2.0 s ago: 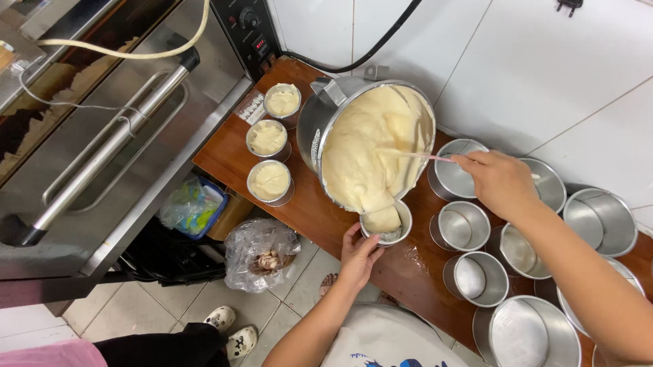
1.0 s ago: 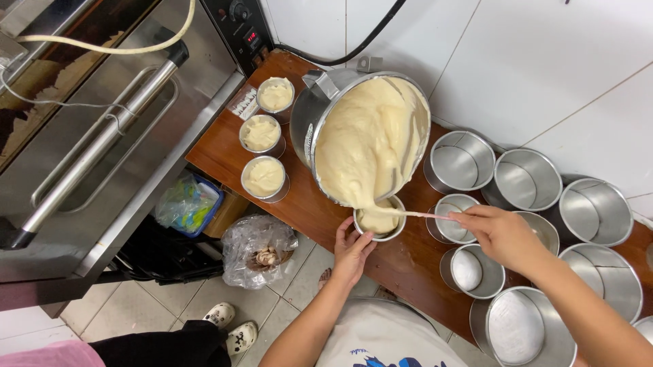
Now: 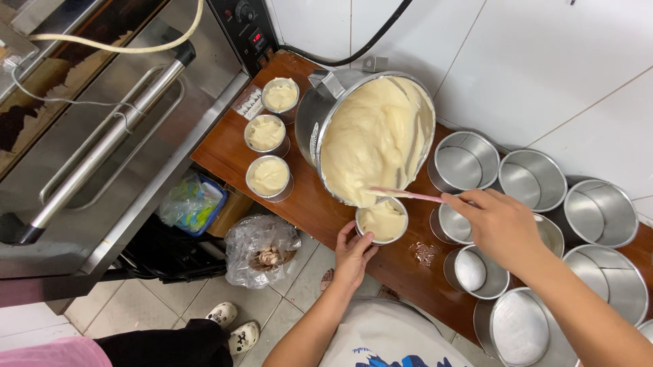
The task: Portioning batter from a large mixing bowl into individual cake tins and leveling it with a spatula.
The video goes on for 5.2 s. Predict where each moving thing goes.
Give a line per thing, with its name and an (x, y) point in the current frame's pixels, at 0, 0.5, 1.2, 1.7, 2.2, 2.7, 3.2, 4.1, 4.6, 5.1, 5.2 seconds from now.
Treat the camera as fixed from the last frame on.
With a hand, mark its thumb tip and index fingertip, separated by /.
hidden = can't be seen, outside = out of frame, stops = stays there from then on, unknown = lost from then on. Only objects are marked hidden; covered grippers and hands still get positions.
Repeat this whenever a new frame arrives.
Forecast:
pink-handled spatula: (418, 197) (413, 210) (448, 238) (432, 246) (433, 238) (430, 217) (436, 175) (467, 199) (417, 103) (425, 172) (426, 184)
small round metal cake tin: (382, 220) (379, 221) (370, 231) (384, 234) (369, 231) (353, 234) (299, 197) stops
small round metal cake tin: (454, 223) (454, 223) (454, 223) (454, 223) (454, 223) (454, 223) (454, 223) (450, 216) (396, 214) (390, 208) (391, 207)
left hand: (369, 237)/(357, 223) (369, 234)/(351, 222) (358, 248)/(346, 232) (378, 255)/(354, 228) (357, 249)/(347, 233) (338, 245)/(342, 241) (306, 215)/(291, 228) (416, 223)/(416, 229) (382, 224)/(376, 231) (377, 220)/(372, 228) (377, 221)/(372, 228)
right hand: (477, 215)/(446, 194) (450, 221)/(435, 212) (500, 259)/(476, 235) (459, 254)/(463, 254) (475, 255)/(459, 246) (461, 242)/(453, 227) (459, 209)/(455, 193) (502, 236)/(494, 215) (454, 118)/(438, 107) (452, 179)/(443, 176) (456, 192)/(444, 185)

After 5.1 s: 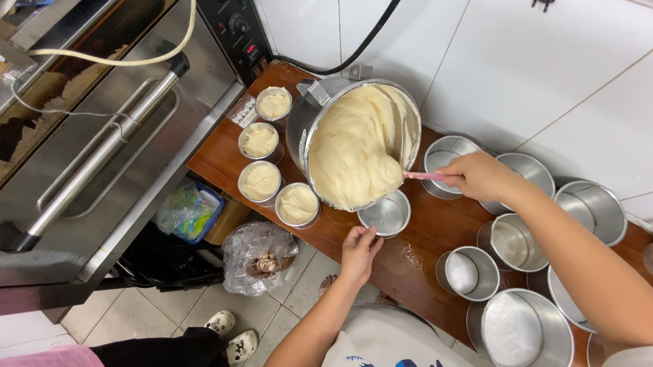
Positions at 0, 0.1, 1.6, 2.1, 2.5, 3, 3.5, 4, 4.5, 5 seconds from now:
pink-handled spatula: (420, 175) (421, 187) (426, 213) (414, 231) (447, 236) (465, 232) (463, 180) (457, 219) (424, 231) (464, 200)
left hand: (375, 224)/(370, 232) (375, 225)/(370, 232) (368, 233)/(365, 239) (366, 236)/(366, 242) (365, 237)/(364, 244) (367, 240)/(367, 245) (376, 228)/(374, 236) (376, 229)/(373, 236) (371, 230)/(369, 237) (365, 233)/(364, 240)
right hand: (447, 182)/(438, 179) (451, 195)/(439, 189) (462, 224)/(447, 216) (452, 254)/(434, 233) (509, 265)/(478, 239) (509, 252)/(492, 242) (495, 206)/(487, 192) (486, 246)/(479, 229) (473, 263)/(457, 242) (520, 229)/(500, 203)

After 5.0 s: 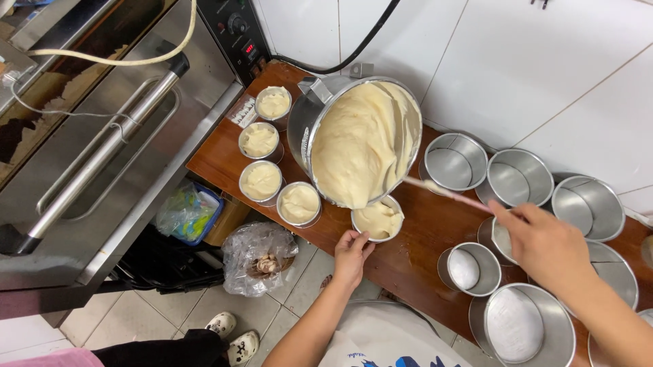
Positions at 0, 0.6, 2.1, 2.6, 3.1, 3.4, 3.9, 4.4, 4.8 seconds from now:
pink-handled spatula: (461, 199) (417, 196) (481, 243) (487, 251) (424, 194) (396, 206) (410, 236) (457, 253) (431, 241)
small round metal cake tin: (377, 218) (377, 222) (393, 234) (415, 235) (391, 243) (369, 236) (363, 233) (374, 237) (368, 236)
left hand: (364, 233)/(363, 240) (367, 236)/(362, 243) (376, 245)/(372, 252) (385, 249)/(380, 256) (373, 247)/(370, 255) (350, 245)/(351, 253) (344, 243)/(345, 251) (355, 244)/(355, 251) (350, 244)/(347, 253)
right hand: (517, 227)/(497, 201) (447, 206)/(440, 202) (530, 285)/(515, 262) (518, 288)/(510, 269) (456, 210)/(449, 207) (427, 217)/(417, 212) (441, 254)/(431, 240) (509, 283)/(488, 264) (467, 270)/(456, 252)

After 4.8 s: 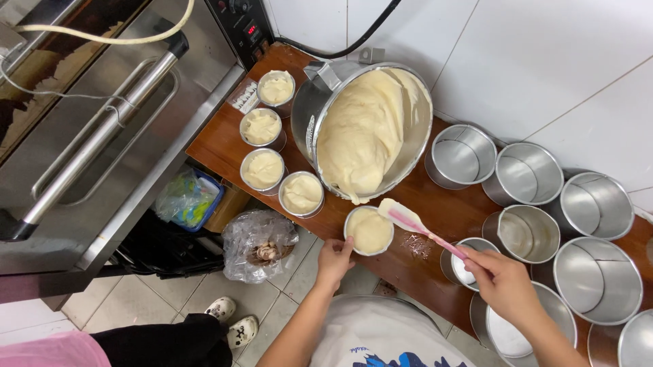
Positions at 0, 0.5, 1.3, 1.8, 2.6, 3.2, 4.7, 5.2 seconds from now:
pink-handled spatula: (434, 238) (390, 241) (390, 235) (382, 241) (338, 262) (291, 203) (288, 134) (294, 117)
small round metal cake tin: (368, 230) (370, 232) (359, 235) (345, 240) (284, 250) (220, 208) (219, 165) (219, 165)
left hand: (350, 239)/(347, 246) (343, 235)/(346, 238) (349, 246)/(350, 256) (334, 253)/(337, 261) (281, 265)/(285, 273) (230, 224)/(234, 231) (252, 190)/(257, 196) (259, 211)/(263, 212)
right hand: (469, 268)/(458, 250) (428, 265)/(416, 249) (415, 252)/(415, 248) (416, 262)/(413, 242) (369, 274)/(359, 272) (315, 225)/(308, 215) (292, 165)/(297, 156) (297, 144)/(304, 129)

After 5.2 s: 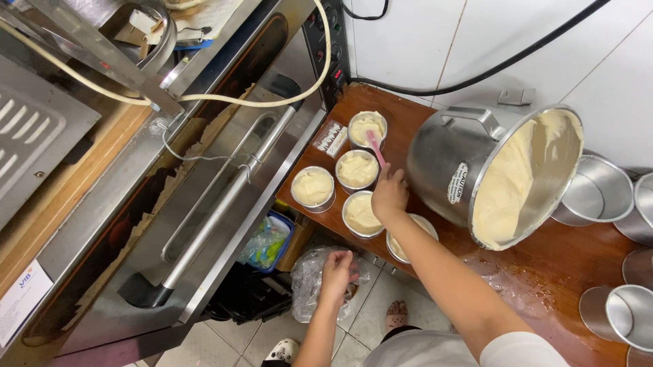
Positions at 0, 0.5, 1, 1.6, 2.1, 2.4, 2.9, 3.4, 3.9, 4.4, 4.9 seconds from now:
pink-handled spatula: (379, 154) (365, 166) (362, 219) (587, 300) (551, 235) (557, 243) (543, 235) (534, 230) (535, 240) (556, 230) (543, 221)
small round metal cake tin: (624, 316) (624, 316) (624, 316) (579, 300) (550, 294) (538, 297) (531, 292) (543, 294) (539, 293) (536, 283) (532, 279)
left hand: (349, 253)/(350, 254) (352, 261)/(354, 261) (390, 303)/(388, 301) (523, 289)/(515, 292) (494, 287)/(481, 291) (487, 289)/(474, 294) (483, 286)/(471, 290) (489, 284)/(477, 289) (488, 283)/(477, 288) (489, 275)/(468, 275) (490, 272)/(459, 268)
right hand: (383, 181)/(389, 165) (373, 211)/(378, 181) (375, 255)/(368, 252) (612, 354)/(603, 339) (596, 241)/(583, 237) (611, 245)/(592, 241) (580, 240)/(577, 259) (567, 244)/(555, 235) (575, 261)/(570, 248) (616, 246)/(598, 240) (584, 232)/(567, 226)

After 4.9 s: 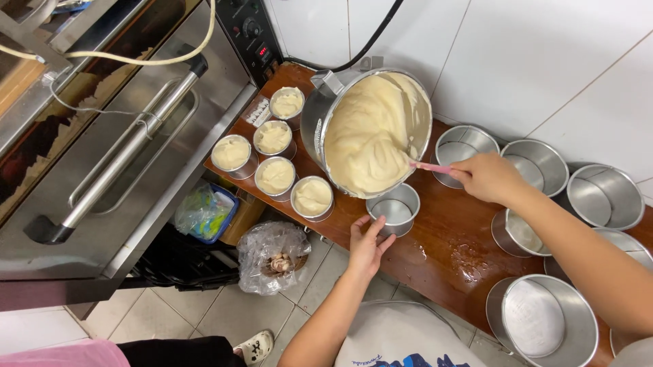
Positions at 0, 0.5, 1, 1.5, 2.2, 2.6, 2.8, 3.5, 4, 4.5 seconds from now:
pink-handled spatula: (426, 167) (436, 200) (421, 142) (426, 175) (418, 175) (416, 172) (437, 162) (415, 174) (439, 140) (430, 197)
left hand: (383, 214)/(367, 216) (379, 222)/(370, 216) (383, 221)/(368, 216) (378, 220)/(363, 215) (375, 226)/(365, 215) (375, 225)/(364, 215) (374, 225)/(364, 214) (380, 222)/(363, 214) stops
right hand: (455, 174)/(448, 171) (475, 214)/(463, 203) (450, 148)/(445, 147) (461, 182)/(449, 174) (467, 176)/(445, 168) (448, 176)/(431, 162) (498, 162)/(470, 153) (456, 182)/(443, 175) (490, 152)/(473, 145) (465, 211)/(455, 201)

